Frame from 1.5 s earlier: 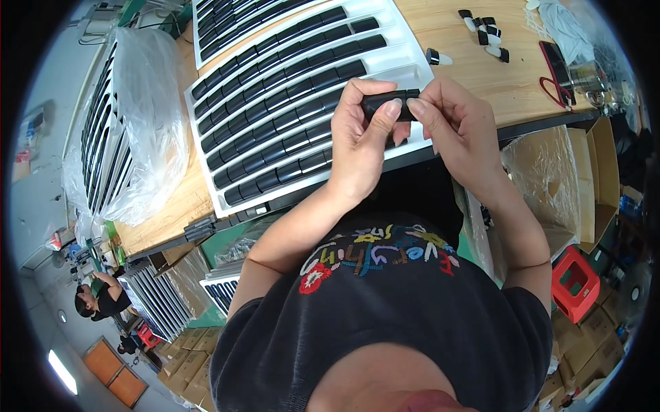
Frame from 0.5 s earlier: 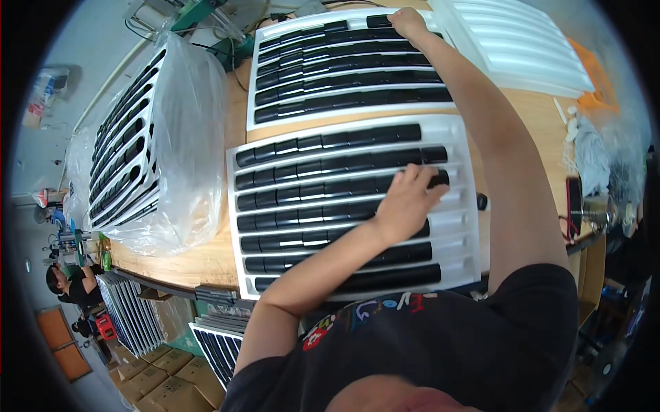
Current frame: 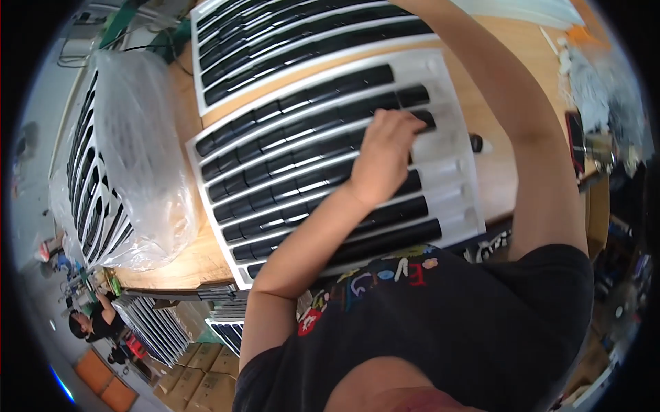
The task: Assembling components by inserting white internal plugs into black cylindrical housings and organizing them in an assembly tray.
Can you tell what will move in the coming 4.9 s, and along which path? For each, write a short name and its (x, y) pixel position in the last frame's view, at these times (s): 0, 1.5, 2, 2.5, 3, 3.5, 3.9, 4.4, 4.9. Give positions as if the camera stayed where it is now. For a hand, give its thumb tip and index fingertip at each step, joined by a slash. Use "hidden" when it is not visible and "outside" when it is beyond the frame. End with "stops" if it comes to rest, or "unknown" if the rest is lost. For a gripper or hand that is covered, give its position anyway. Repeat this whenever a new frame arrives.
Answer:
black cylindrical housing: (422, 121) (444, 194) (438, 191) outside hidden hidden hidden hidden hidden
white plug with black base: (478, 143) (473, 197) (455, 184) hidden hidden hidden hidden hidden hidden
black cylindrical housing: (414, 96) (414, 96) (414, 96) (408, 98) (421, 105) (436, 115) (453, 145) (462, 173) (450, 209)
white plug with black base: hidden hidden hidden hidden hidden (524, 119) (507, 128) (486, 170) (479, 211)
left hand: (406, 143)/(422, 126) (454, 190)/(453, 172) (442, 185)/(436, 178) (396, 95)/(412, 86) (413, 106)/(424, 95) (452, 125)/(443, 107) (461, 153)/(459, 137) (478, 181)/(475, 163) (466, 217)/(466, 196)
right hand: outside (480, 200)/(489, 202) (451, 197)/(467, 200) outside outside (526, 125)/(531, 111) (513, 134)/(512, 130) (489, 181)/(491, 181) (482, 222)/(496, 226)

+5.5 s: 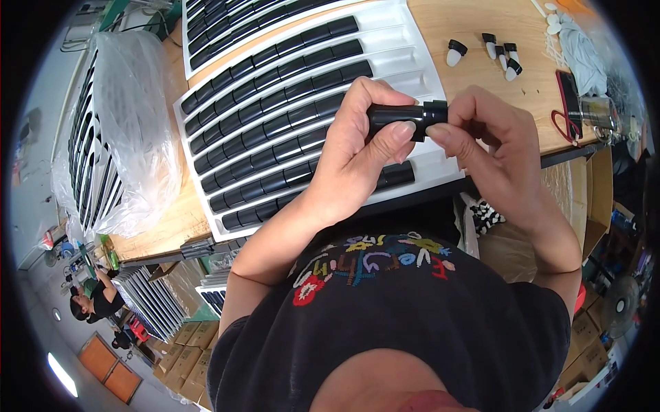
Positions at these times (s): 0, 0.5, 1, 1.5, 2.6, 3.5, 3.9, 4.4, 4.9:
black cylindrical housing: (395, 121) (386, 124) outside hidden hidden hidden hidden hidden hidden
white plug with black base: (435, 114) (420, 124) hidden hidden hidden hidden hidden hidden hidden
black cylindrical housing: (399, 174) (399, 174) (399, 174) (399, 174) (399, 174) (375, 194) (371, 200) outside outside
white plug with black base: (455, 53) (455, 53) (455, 53) (455, 53) (475, 78) (404, 193) (398, 199) hidden hidden
left hand: (410, 126)/(407, 108) (404, 127)/(399, 114) (371, 90)/(366, 64) (352, 92)/(352, 72) (405, 177)/(405, 174) (385, 193)/(387, 179) (381, 203)/(378, 191) (347, 96)/(336, 72) (363, 111)/(357, 85)
right hand: (437, 133)/(455, 139) (418, 139)/(444, 146) outside outside (480, 87)/(483, 92) (408, 203)/(426, 206) (396, 214)/(419, 219) outside outside

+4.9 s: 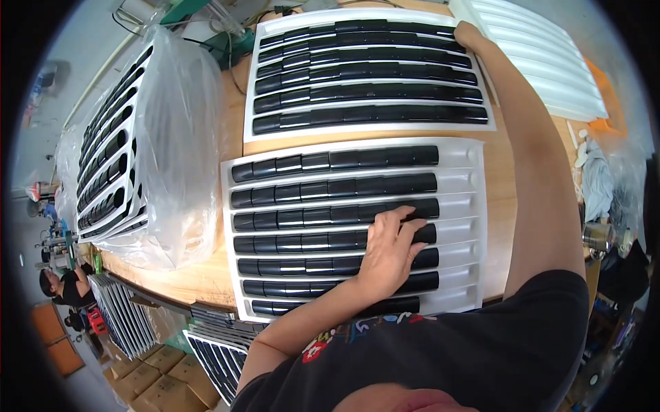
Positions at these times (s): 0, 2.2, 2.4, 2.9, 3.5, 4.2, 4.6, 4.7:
handful of black-and-white plugs: hidden hidden hidden (439, 284) (496, 305) (518, 218) stops
left hand: (419, 245)/(422, 221) (443, 307)/(462, 308) (442, 308)/(465, 311) (444, 308)/(466, 311) (453, 304)/(468, 305) (457, 301)/(472, 301) (448, 307)/(466, 309) (446, 309)/(464, 312)
right hand: (451, 31)/(453, 36) (432, 278)/(452, 281) (432, 279)/(448, 279) (430, 282)/(444, 280) (494, 305)/(499, 304) (515, 294)/(517, 294) (467, 289)/(484, 296) (463, 282)/(480, 289)

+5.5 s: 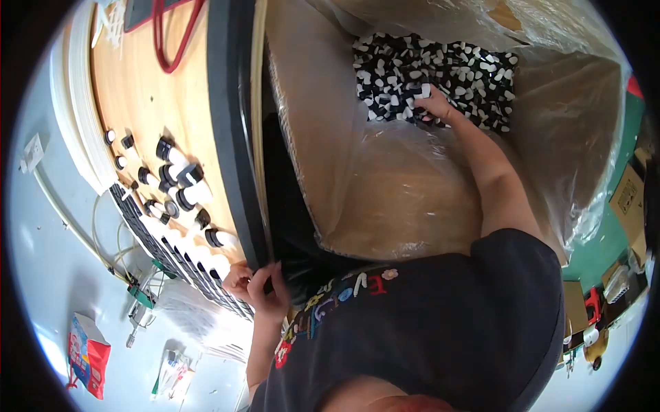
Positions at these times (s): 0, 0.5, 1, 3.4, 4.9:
handful of black-and-white plugs: (423, 98) (445, 96) (174, 166) stops
left hand: (275, 266)/(267, 266) (279, 254)/(277, 249) (280, 254)/(276, 246) (276, 272)/(274, 270) (283, 291)/(280, 285)
right hand: (412, 103)/(416, 89) (404, 169)/(387, 99) (145, 227)/(120, 175) (146, 234)/(101, 191) (291, 78)/(299, 47)

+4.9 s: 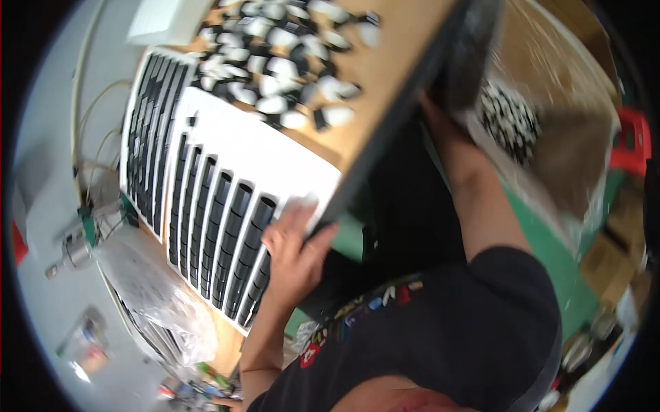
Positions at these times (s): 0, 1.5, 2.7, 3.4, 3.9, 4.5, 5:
white plug with black base: hidden hidden (369, 235) (318, 216) (286, 225) (271, 241) (293, 145)
black cylindrical housing: hidden hidden (280, 245) (280, 245) (267, 258) (257, 282) (277, 354)
left hand: (322, 245)/(334, 227) (348, 254)/(357, 235) (200, 110)/(190, 100) (248, 253)/(241, 244) (280, 250)/(257, 253) (260, 286)/(253, 269) (276, 359)/(273, 355)
right hand: (386, 72)/(398, 56) (306, 232)/(290, 212) (370, 224)/(360, 222) (319, 214)/(309, 199) (295, 227)/(285, 208) (283, 247)/(271, 225) (303, 148)/(301, 133)

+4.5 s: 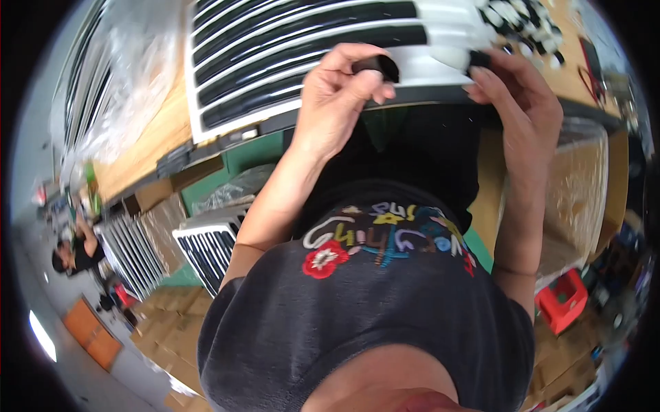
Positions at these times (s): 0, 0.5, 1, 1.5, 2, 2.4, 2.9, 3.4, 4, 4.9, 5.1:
white plug with black base: (463, 60) (479, 41) (505, 58) (488, 68) (432, 81) (437, 97) (435, 105) hidden hidden hidden hidden
black cylindrical housing: (375, 68) (181, 205) hidden hidden hidden hidden hidden hidden hidden hidden hidden
black cylindrical housing: hidden (402, 59) (402, 59) (367, 66) (380, 74) (403, 96) (413, 105) (477, 67) (477, 67) (477, 67) hidden
black cylindrical housing: hidden hidden hidden hidden hidden (335, 76) (335, 76) (343, 68) (419, 72) (393, 108) (431, 54)
white plug with black base: hidden hidden hidden hidden hidden hidden hidden (521, 59) (454, 73) (417, 110) (452, 57)
left hand: (375, 75)/(382, 56) (176, 210)/(175, 204) (124, 169)/(122, 170) (361, 71)/(380, 61) (403, 90)/(390, 63) (422, 104)/(417, 87) (422, 116)/(419, 104) (342, 76)/(345, 67) (420, 78)/(417, 56) (402, 112)/(398, 98) (326, 72)/(321, 45)
right hand: (484, 76)/(482, 55) (491, 52)/(492, 45) (507, 63)/(513, 55) (498, 80)/(499, 64) (454, 94)/(452, 68) (442, 112)/(440, 90) (437, 117)/(435, 109) (525, 64)/(519, 49) (475, 83)/(470, 79) (412, 120)/(431, 129) (452, 56)/(462, 70)

